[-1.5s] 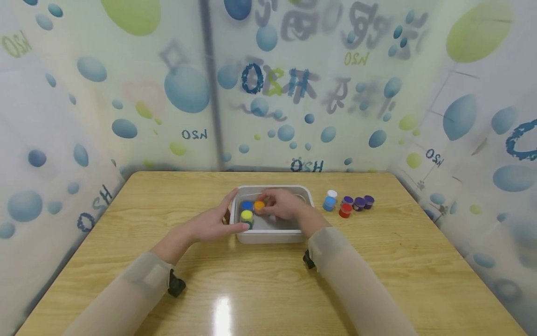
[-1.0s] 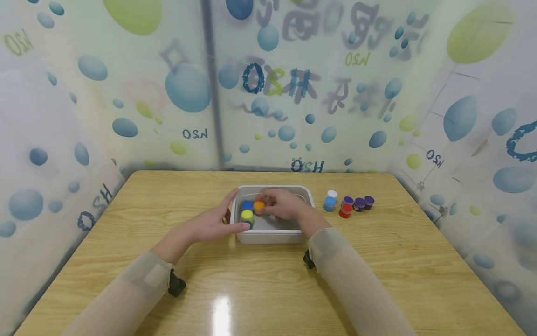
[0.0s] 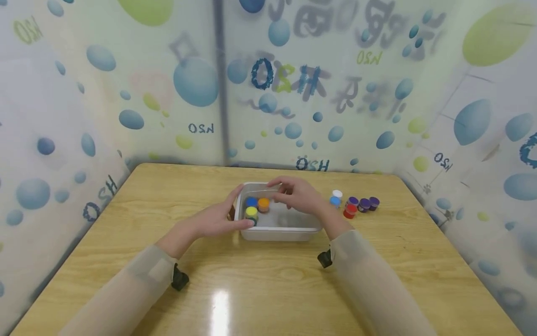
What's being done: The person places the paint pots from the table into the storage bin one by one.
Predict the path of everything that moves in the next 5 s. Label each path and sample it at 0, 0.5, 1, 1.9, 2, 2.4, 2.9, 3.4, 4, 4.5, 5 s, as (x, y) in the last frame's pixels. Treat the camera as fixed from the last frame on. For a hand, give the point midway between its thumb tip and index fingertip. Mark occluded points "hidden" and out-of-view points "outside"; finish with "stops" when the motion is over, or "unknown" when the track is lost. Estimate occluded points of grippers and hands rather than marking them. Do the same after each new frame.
red paint pot: (350, 212) hidden hidden (350, 210) (350, 211) (351, 214) (351, 211) (340, 205) (310, 203) (285, 205) (269, 206)
right hand: (265, 192) (301, 198) (337, 209) (349, 210) (349, 210) (347, 214) (348, 212) (336, 206) (306, 204) (281, 206) (265, 206)

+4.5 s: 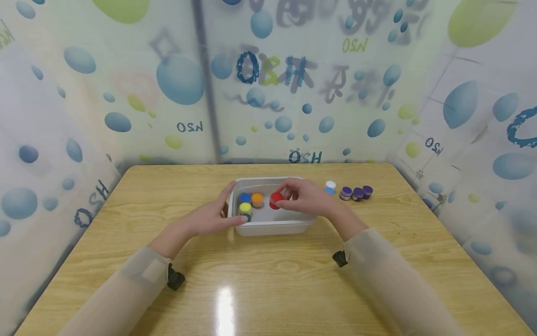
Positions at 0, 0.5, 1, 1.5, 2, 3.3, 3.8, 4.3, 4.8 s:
red paint pot: (276, 200) (261, 201) (260, 207) stops
right hand: (273, 201) (257, 202) (255, 207) (256, 208) (255, 208) (299, 191) (336, 194) (325, 195) (325, 197)

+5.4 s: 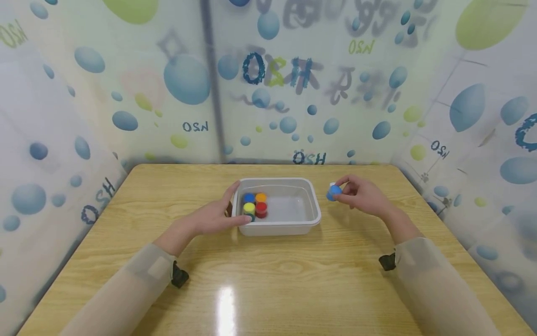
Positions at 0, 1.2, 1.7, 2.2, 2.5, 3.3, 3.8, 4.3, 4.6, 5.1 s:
light blue paint pot: (334, 193) (272, 204) (262, 214) stops
right hand: (330, 193) (267, 205) (257, 214) (258, 216) (258, 217) (260, 204) (296, 191) (328, 187) stops

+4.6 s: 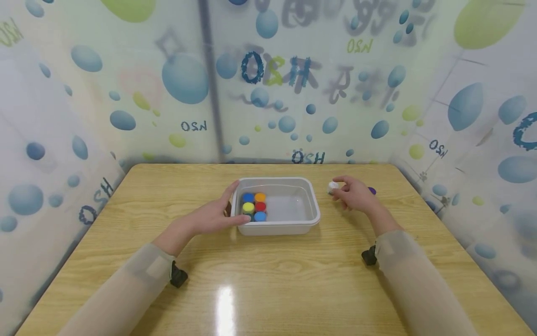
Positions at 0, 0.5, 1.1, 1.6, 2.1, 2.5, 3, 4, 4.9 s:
white paint pot: (333, 188) (332, 189) (330, 197) (323, 190) (296, 190) (279, 190) (272, 191) (275, 199) (272, 200)
right hand: (327, 186) (327, 188) (326, 197) (319, 191) (291, 191) (274, 190) (268, 191) (269, 200) (268, 199)

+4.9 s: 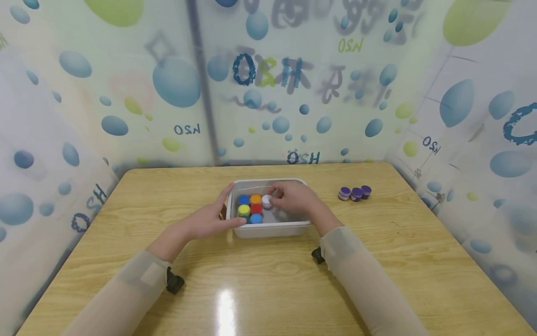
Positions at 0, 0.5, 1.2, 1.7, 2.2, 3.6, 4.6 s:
purple paint pot: (344, 193) (344, 193) (343, 193) (343, 193) (343, 195) (300, 193) (269, 199)
right hand: (263, 200) (267, 189) (319, 185) (340, 190) (337, 194) (298, 193) (266, 199)

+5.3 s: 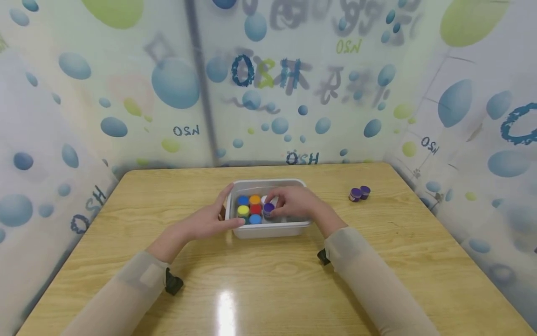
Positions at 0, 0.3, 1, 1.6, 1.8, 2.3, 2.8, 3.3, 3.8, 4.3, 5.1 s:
purple paint pot: (355, 194) (355, 194) (355, 194) (355, 194) (355, 194) (354, 195) (353, 195) (354, 195) (352, 197) (343, 195) (300, 192)
right hand: (263, 210) (264, 210) (264, 209) (279, 188) (293, 190) (331, 191) (351, 193) (351, 193) (347, 195) (339, 194) (297, 193)

